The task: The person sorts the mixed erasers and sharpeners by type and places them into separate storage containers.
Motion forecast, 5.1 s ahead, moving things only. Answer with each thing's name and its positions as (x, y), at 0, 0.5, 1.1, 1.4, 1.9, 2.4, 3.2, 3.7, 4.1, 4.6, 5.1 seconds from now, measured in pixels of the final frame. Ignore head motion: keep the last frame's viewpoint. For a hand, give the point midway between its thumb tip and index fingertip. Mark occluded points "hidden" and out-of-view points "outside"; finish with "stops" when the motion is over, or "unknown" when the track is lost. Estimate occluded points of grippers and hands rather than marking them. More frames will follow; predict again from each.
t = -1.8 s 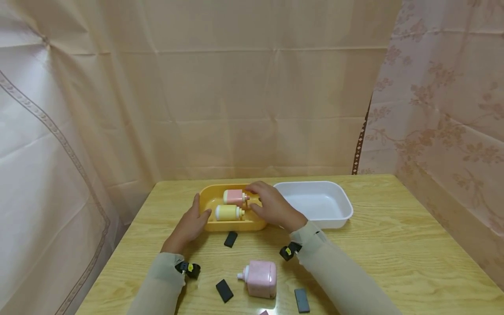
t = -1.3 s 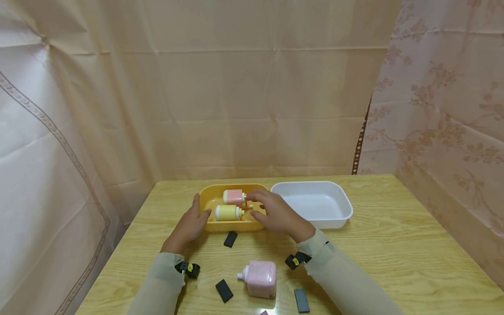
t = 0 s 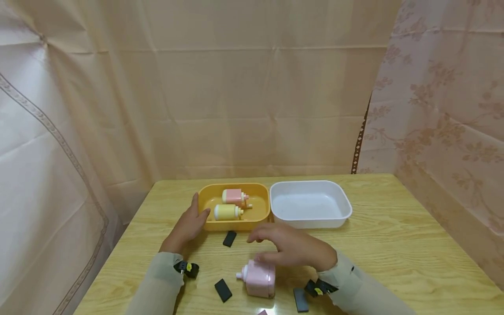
boxy light pink pencil sharpener: (260, 278) (260, 278) (259, 278) (259, 278) (260, 278) (261, 277) (259, 266) (259, 256) (258, 246) (257, 235) (256, 224)
right hand: (251, 250) (254, 268) (257, 278) (260, 278) (260, 277) (260, 276) (259, 267) (259, 258) (258, 248) (257, 237) (256, 227)

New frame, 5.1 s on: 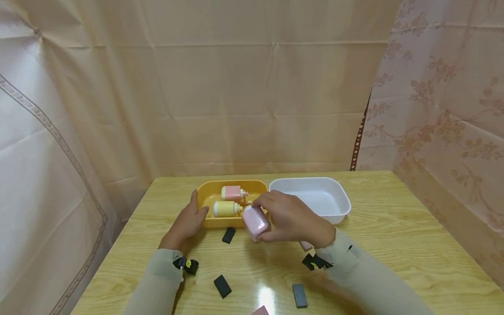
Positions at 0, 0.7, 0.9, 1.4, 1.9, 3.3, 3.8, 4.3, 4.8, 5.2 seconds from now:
boxy light pink pencil sharpener: (255, 221) (254, 207) (254, 204) (255, 197) (255, 195) (255, 199) stops
right hand: (256, 224) (253, 209) (254, 205) (255, 198) (254, 197) (255, 200) (255, 203) stops

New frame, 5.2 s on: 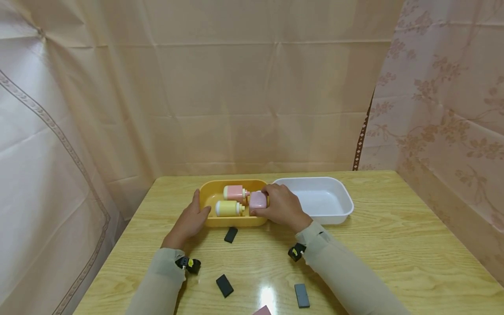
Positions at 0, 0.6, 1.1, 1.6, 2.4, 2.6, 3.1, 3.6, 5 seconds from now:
right hand: (257, 204) (258, 203) (267, 201) (292, 187) (332, 180) (335, 179) (337, 182) stops

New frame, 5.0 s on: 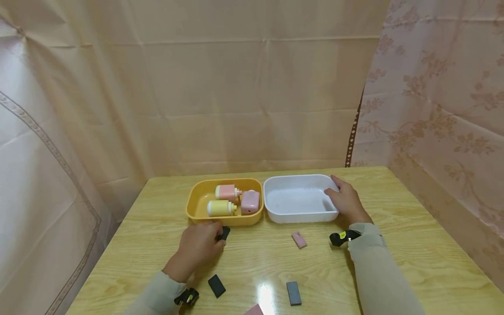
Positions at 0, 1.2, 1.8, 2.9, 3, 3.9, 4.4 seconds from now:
black rectangular eraser: (225, 233) (231, 235) (239, 229) (256, 207) (260, 204) (273, 191) (274, 194)
left hand: (223, 240) (225, 240) (235, 235) (251, 213) (254, 211) (269, 198) (270, 199)

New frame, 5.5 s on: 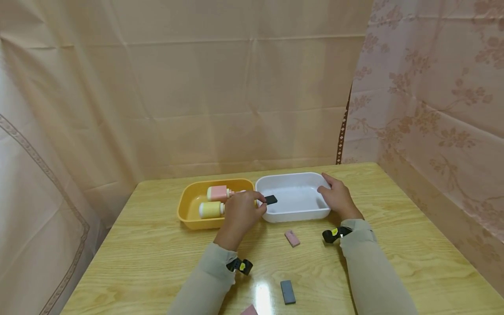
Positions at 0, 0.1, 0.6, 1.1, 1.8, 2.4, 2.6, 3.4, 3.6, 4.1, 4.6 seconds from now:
black rectangular eraser: (270, 199) (270, 200) (268, 203) (271, 211) stops
left hand: (265, 203) (266, 203) (265, 202) (264, 202) (274, 208) (285, 222) (287, 225) (291, 236) (291, 236) (289, 239) (289, 246)

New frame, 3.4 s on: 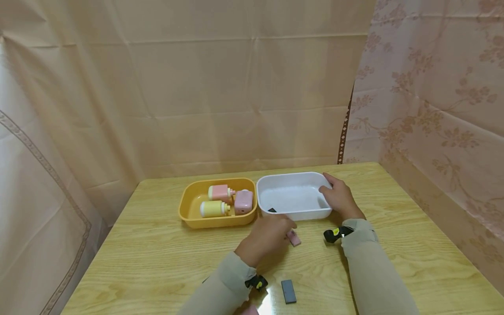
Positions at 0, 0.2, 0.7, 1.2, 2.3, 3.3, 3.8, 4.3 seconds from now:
small pink eraser: (295, 238) (294, 239) (295, 241) (295, 245) (297, 242) (298, 234) (295, 218) (292, 205)
left hand: (292, 235) (292, 236) (291, 238) (290, 245) (293, 244) (294, 233) (292, 220) (290, 207)

